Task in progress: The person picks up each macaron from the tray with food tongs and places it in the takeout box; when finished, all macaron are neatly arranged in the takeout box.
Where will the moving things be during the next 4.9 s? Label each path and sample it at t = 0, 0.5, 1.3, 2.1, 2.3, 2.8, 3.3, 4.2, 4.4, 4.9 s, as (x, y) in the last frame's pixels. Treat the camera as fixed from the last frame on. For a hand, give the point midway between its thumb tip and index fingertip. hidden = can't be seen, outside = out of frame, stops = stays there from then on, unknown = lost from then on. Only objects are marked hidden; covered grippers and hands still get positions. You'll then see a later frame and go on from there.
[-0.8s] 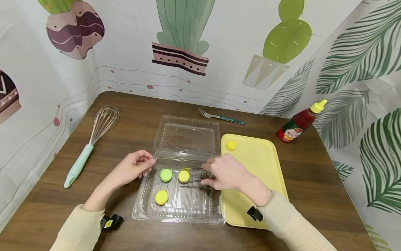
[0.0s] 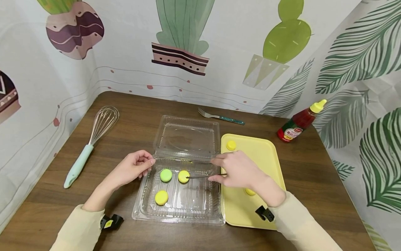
metal food tongs: (209, 170) (219, 167) (248, 174) (268, 190) (270, 191) (270, 195) (271, 195) (271, 195) (271, 194) (268, 189)
yellow macaron: (251, 191) (251, 191) (251, 191) (251, 191) (251, 191) (252, 188) (252, 188) (252, 188) (252, 187) (248, 182)
right hand: (210, 172) (223, 171) (251, 178) (270, 194) (271, 197) (273, 202) (273, 202) (274, 202) (274, 201) (271, 194)

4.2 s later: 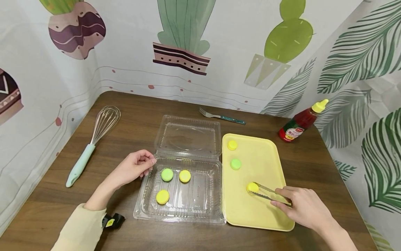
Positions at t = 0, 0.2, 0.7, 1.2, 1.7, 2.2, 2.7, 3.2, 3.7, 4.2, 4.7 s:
metal food tongs: (272, 195) (272, 194) (269, 189) (264, 179) (252, 174) (236, 174) (218, 179) (208, 186) (204, 190) (202, 193) (201, 194)
yellow macaron: (253, 188) (253, 187) (249, 182) (244, 172) (231, 169) (214, 171) (198, 178) (187, 187) (185, 193) (183, 196) (183, 197)
right hand: (276, 202) (276, 201) (272, 194) (267, 183) (256, 177) (238, 178) (221, 182) (212, 191) (209, 195) (207, 197) (205, 197)

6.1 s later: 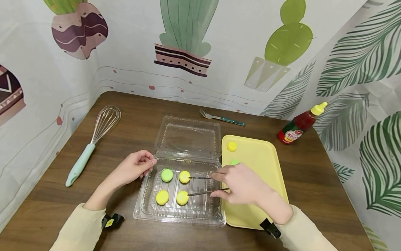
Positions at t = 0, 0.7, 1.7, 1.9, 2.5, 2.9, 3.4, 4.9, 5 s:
metal food tongs: (211, 185) (238, 164) (253, 164) (253, 165) (253, 167) (253, 167) (253, 167) (253, 160) (252, 160)
right hand: (212, 186) (237, 167) (254, 167) (255, 169) (256, 171) (256, 172) (256, 172) (257, 165) (255, 164)

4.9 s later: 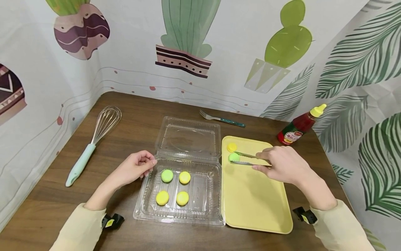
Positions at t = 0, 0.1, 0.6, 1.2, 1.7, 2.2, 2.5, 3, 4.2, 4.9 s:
metal food tongs: (253, 161) (252, 161) (241, 162) (229, 169) (223, 173) (218, 176) (217, 177) (216, 176) (217, 176) (219, 175)
green macaron: (234, 158) (233, 157) (221, 160) (210, 168) (204, 174) (201, 177) stops
right hand: (257, 166) (255, 165) (245, 166) (233, 174) (229, 179) (226, 182) (225, 182) (224, 182) (223, 182) (222, 178)

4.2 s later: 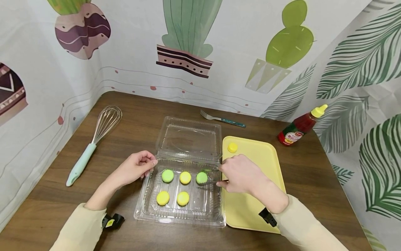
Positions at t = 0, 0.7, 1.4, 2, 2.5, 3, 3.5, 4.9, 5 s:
metal food tongs: (217, 176) (220, 175) (229, 165) (243, 149) (248, 146) (249, 148) stops
right hand: (224, 182) (223, 178) (230, 169) (244, 152) (249, 149) (250, 151) (251, 152) (254, 152) (254, 152)

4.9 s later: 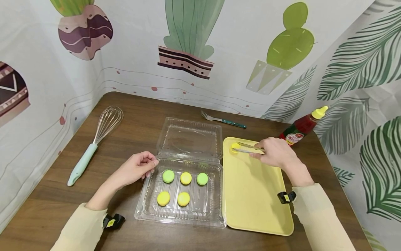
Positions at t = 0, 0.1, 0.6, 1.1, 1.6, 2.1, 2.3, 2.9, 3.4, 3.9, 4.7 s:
metal food tongs: (252, 149) (252, 149) (251, 150) (244, 157) (233, 170) (224, 183) (222, 188) (219, 196) (218, 198) (218, 198) (221, 195)
yellow macaron: (236, 147) (236, 147) (233, 147) (224, 154) (213, 168) (205, 184) (203, 189) (201, 197) stops
right hand: (254, 153) (254, 153) (254, 155) (250, 163) (239, 176) (230, 190) (228, 194) (226, 201) (226, 204) (226, 205) (224, 198)

